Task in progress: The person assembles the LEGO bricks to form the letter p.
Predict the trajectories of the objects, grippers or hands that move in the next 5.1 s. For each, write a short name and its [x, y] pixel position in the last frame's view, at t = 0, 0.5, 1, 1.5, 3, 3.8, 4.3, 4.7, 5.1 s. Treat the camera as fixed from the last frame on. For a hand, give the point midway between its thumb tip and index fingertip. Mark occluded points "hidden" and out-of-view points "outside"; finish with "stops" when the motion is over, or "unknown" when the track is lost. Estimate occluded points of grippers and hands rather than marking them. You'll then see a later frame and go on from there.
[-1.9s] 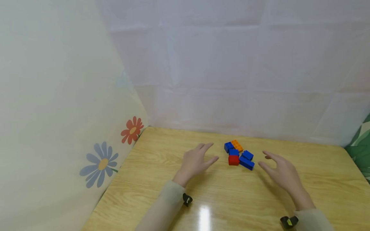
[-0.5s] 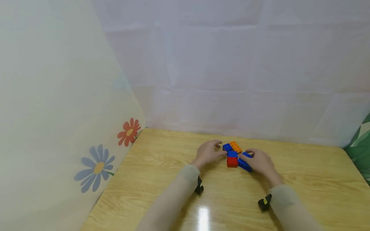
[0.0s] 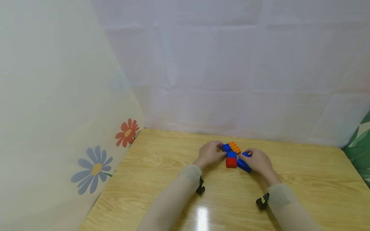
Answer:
small blue square brick: [226, 148] [225, 147] [223, 147] [221, 146] [230, 176] [231, 177] stops
small blue square brick: [246, 155] [247, 155] [251, 153] [250, 153] [250, 158] [241, 165] [235, 169] [233, 171] [232, 172]
left hand: [213, 148] [211, 148] [210, 148] [208, 147] [216, 174] stops
right hand: [229, 154] [231, 154] [234, 151] [237, 150] [239, 155] [229, 162] [223, 167] [221, 168] [220, 169]

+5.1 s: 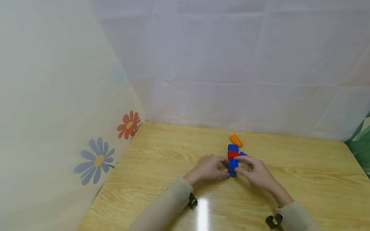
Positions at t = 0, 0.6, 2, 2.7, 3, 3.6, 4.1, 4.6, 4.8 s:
right hand: [221, 163] [220, 163] [225, 157] [231, 141] [229, 138] [225, 139] [224, 141] [226, 140] [227, 139]

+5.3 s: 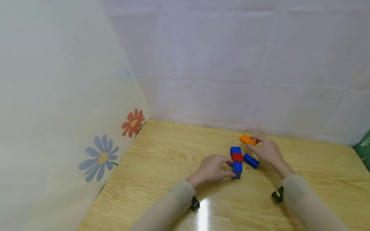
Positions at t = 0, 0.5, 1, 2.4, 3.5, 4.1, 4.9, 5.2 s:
orange rectangular brick: [248, 141] [250, 146] [250, 148] [245, 162] stops
right hand: [235, 140] [236, 143] [237, 145] [235, 161] [235, 165] stops

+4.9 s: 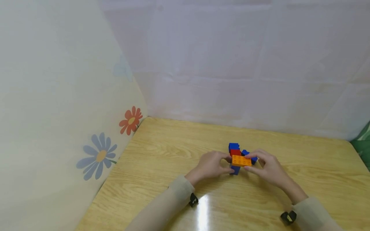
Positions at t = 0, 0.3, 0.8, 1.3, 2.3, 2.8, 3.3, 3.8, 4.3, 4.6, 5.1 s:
right hand: [232, 162] [232, 162] [239, 147] [231, 141] [224, 144] [223, 143] [224, 143] [224, 143] [223, 144] [222, 144] [225, 143]

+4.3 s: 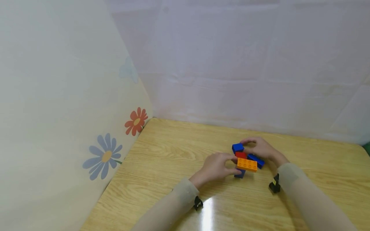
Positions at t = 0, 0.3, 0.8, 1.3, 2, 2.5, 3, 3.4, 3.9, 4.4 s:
small blue square brick: [238, 148] [237, 148] [241, 145] [245, 145] [250, 146] [249, 150] [245, 156] [244, 158] stops
right hand: [228, 146] [227, 146] [230, 145] [234, 144] [239, 144] [236, 147] [230, 153] [228, 155] stops

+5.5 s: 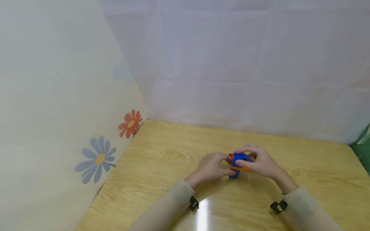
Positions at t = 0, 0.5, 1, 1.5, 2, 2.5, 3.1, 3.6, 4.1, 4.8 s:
red square brick: [231, 155] [231, 155] [231, 155] [231, 155] [230, 158] [232, 152] [239, 150] [246, 149] [253, 150] [251, 159]
right hand: [224, 157] [224, 157] [228, 147] [229, 153] [227, 157] [225, 155] [230, 151] [235, 148] [240, 148] [240, 157]

